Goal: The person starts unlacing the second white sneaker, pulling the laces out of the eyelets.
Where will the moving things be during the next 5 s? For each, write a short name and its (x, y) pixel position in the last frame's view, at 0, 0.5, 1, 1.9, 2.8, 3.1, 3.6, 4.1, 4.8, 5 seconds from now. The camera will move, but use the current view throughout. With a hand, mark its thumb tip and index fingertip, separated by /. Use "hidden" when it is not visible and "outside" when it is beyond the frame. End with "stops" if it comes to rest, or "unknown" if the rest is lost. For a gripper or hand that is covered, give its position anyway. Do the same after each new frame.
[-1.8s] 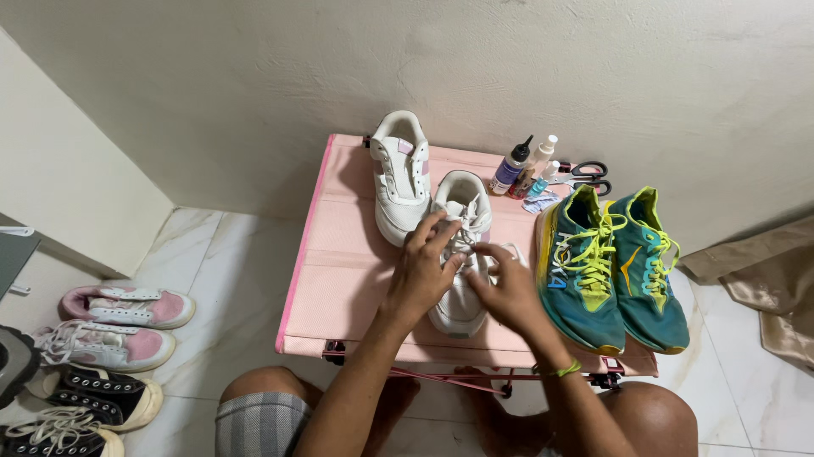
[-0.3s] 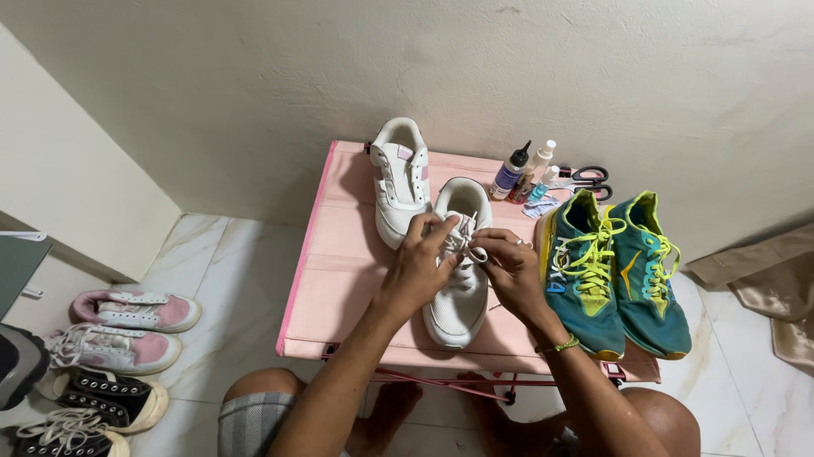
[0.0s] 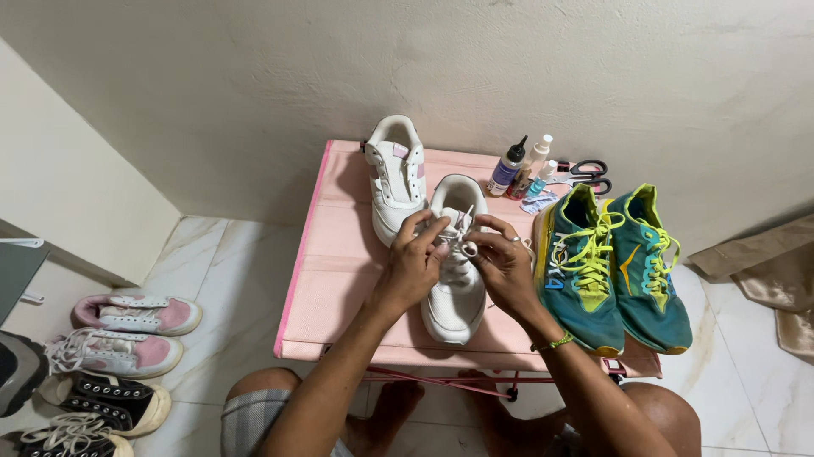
left hand: (447, 246)/(450, 219) (435, 248)/(439, 218) (453, 256)/(456, 233) (453, 245)/(459, 225) (456, 239)/(462, 227) (464, 250)/(467, 226) (431, 235)/(444, 221) (456, 246)/(460, 220) (449, 231)/(449, 231) (471, 244)/(459, 223)
right hand: (468, 248)/(466, 237) (450, 265)/(473, 220) (477, 255)/(462, 219) (467, 240)/(464, 224) (484, 228)/(492, 219) (476, 232)/(483, 222) (487, 225)/(494, 219) (483, 229)/(489, 222) (501, 226)/(509, 212) (501, 228)/(507, 213)

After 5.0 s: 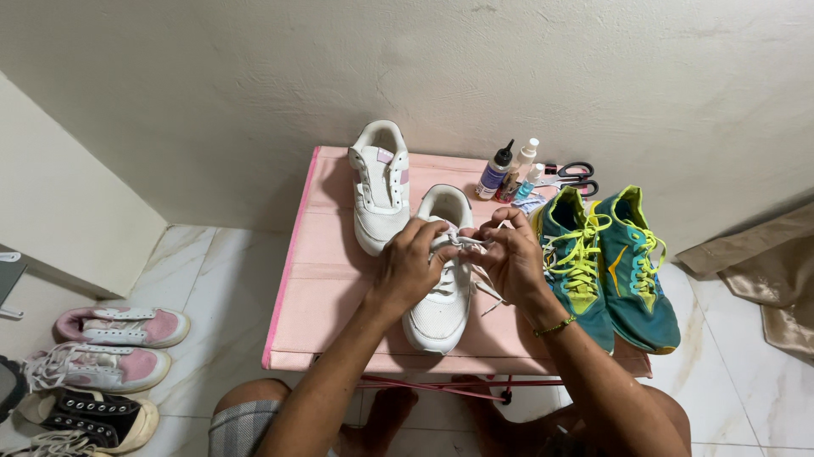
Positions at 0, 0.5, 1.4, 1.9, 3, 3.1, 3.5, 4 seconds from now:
white shoelace: (453, 245) (451, 246) (450, 246) (445, 252) (444, 259) (446, 260) (440, 256) (446, 254)
left hand: (460, 248)/(448, 227) (432, 232)/(434, 229) (437, 233)/(433, 243) (445, 242)/(437, 239) (443, 234)/(421, 269) (444, 248)/(419, 267) (411, 255)/(427, 236) (437, 225)/(429, 236)
right hand: (490, 231)/(496, 216) (471, 230)/(471, 230) (486, 222)/(483, 226) (468, 247)/(453, 225) (457, 248)/(446, 251) (453, 251)/(445, 248) (463, 263)/(463, 251) (479, 241)/(462, 244)

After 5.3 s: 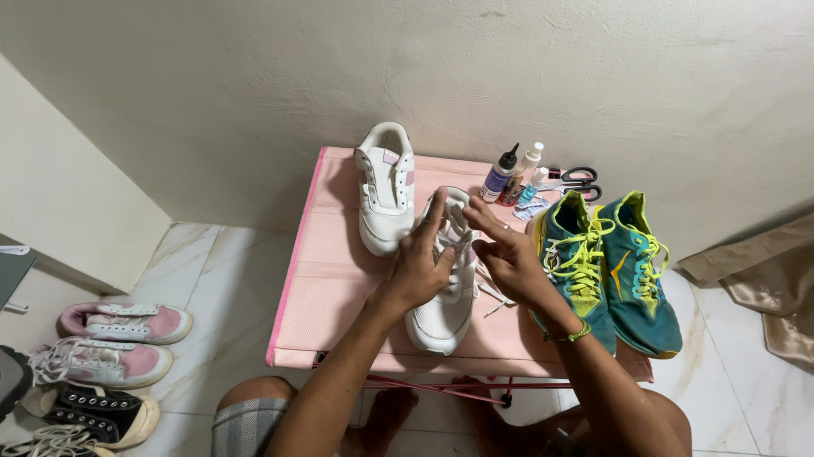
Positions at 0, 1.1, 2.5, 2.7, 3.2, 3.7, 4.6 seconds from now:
white shoelace: (455, 244) (455, 247) (454, 255) (456, 258) (451, 263) stops
left hand: (450, 246)/(447, 182) (461, 248)/(456, 249) (449, 236)/(455, 222) (450, 237)/(453, 234) (451, 230)/(443, 230) (453, 240)/(451, 206) (446, 237)/(439, 212)
right hand: (474, 243)/(465, 206) (464, 238)/(469, 249) (474, 252)/(476, 257) (482, 255)/(483, 259) (465, 258)/(465, 259) (468, 250)/(471, 255) (476, 257)/(473, 257)

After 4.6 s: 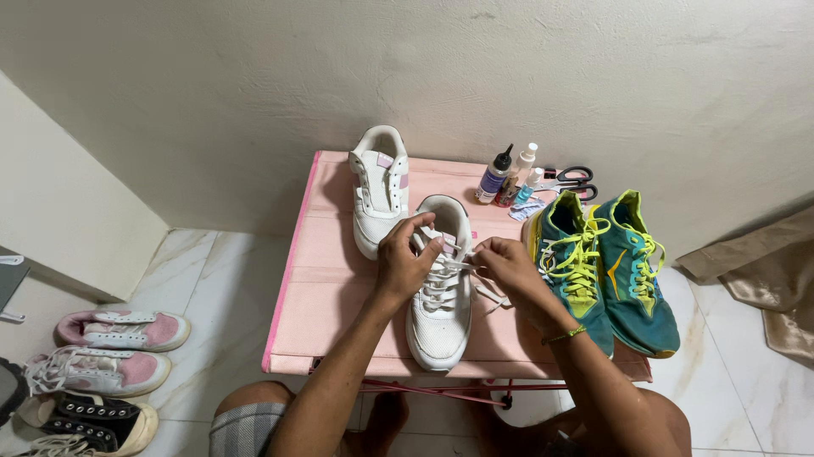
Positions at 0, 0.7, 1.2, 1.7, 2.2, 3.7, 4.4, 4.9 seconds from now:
left hand: (441, 239)/(433, 214) (428, 223)/(433, 207) (418, 223)/(428, 211) (420, 228)/(426, 206) (429, 230)/(429, 211) (437, 225)/(427, 227) stops
right hand: (472, 259)/(469, 259) (462, 260)/(464, 262) (481, 254)/(478, 255) (485, 251)/(486, 254) (473, 244)/(473, 249) (458, 254)/(460, 258) (465, 253)/(461, 257) (462, 246)/(460, 247)

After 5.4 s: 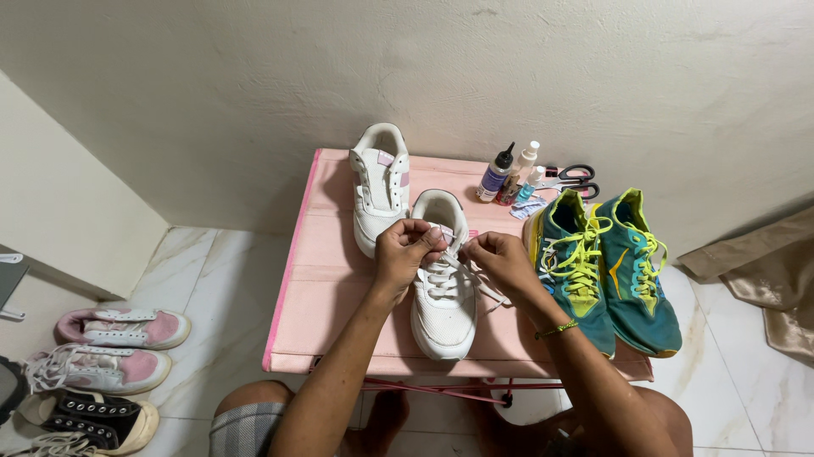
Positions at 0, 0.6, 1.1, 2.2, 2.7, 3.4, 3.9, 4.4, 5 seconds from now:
white shoelace: (448, 263) (439, 259) (441, 259) (429, 256) (431, 257) (431, 258) (437, 261) stops
left hand: (440, 227)/(429, 228) (406, 214)/(406, 210) (425, 240)/(429, 219) (408, 233)/(422, 227) (412, 215)/(431, 231) (415, 221)/(430, 236) (416, 225)/(426, 235) (419, 253)/(427, 241) (415, 251)/(428, 242)
right hand: (463, 247)/(462, 255) (495, 230)/(500, 202) (466, 262)/(463, 255) (441, 251)/(439, 238) (444, 253)/(446, 252) (444, 251)/(446, 256) (470, 245)/(463, 255) (460, 259)/(456, 257) (462, 240)/(455, 244)

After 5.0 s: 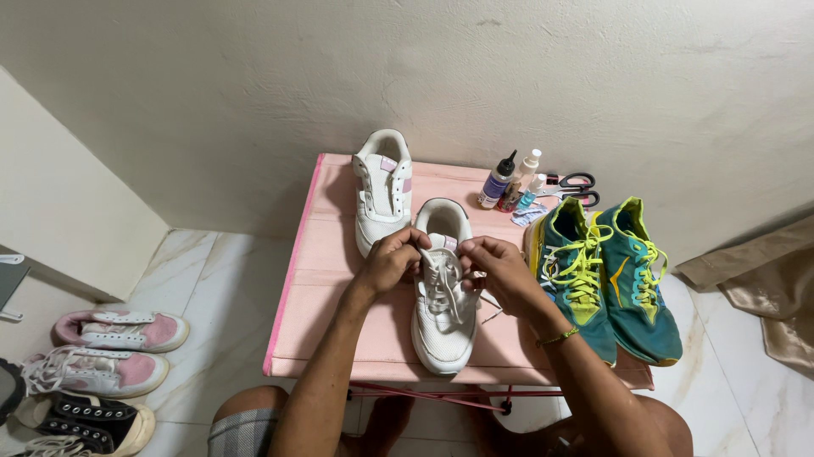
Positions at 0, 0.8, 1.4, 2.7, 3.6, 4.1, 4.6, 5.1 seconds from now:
left hand: (417, 256)/(430, 248) (417, 251)/(429, 247) (417, 243)/(429, 245) (416, 241)/(431, 243) (413, 239)/(430, 244) (415, 244)/(429, 243) (435, 264)/(427, 245) (435, 267)/(428, 243)
right hand: (464, 246)/(457, 250) (449, 267)/(447, 262) (464, 248)/(460, 258) (456, 250)/(452, 257) (466, 258)/(473, 258) (465, 260)/(473, 258) (461, 260)/(462, 248) (451, 255)/(449, 255)

